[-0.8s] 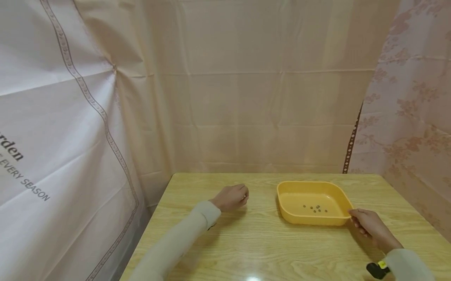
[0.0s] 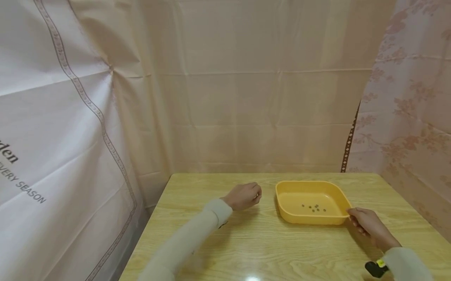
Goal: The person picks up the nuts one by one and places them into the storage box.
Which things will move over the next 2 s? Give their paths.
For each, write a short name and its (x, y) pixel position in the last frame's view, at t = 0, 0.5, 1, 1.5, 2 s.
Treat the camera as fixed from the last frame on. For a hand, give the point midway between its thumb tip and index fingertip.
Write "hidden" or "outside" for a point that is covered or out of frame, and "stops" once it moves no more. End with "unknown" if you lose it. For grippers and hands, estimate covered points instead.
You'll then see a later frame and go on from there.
small metal nut: (258, 194) (268, 195) (278, 198) (281, 201) hidden
left hand: (260, 196) (270, 197) (280, 200) (283, 203) (283, 203)

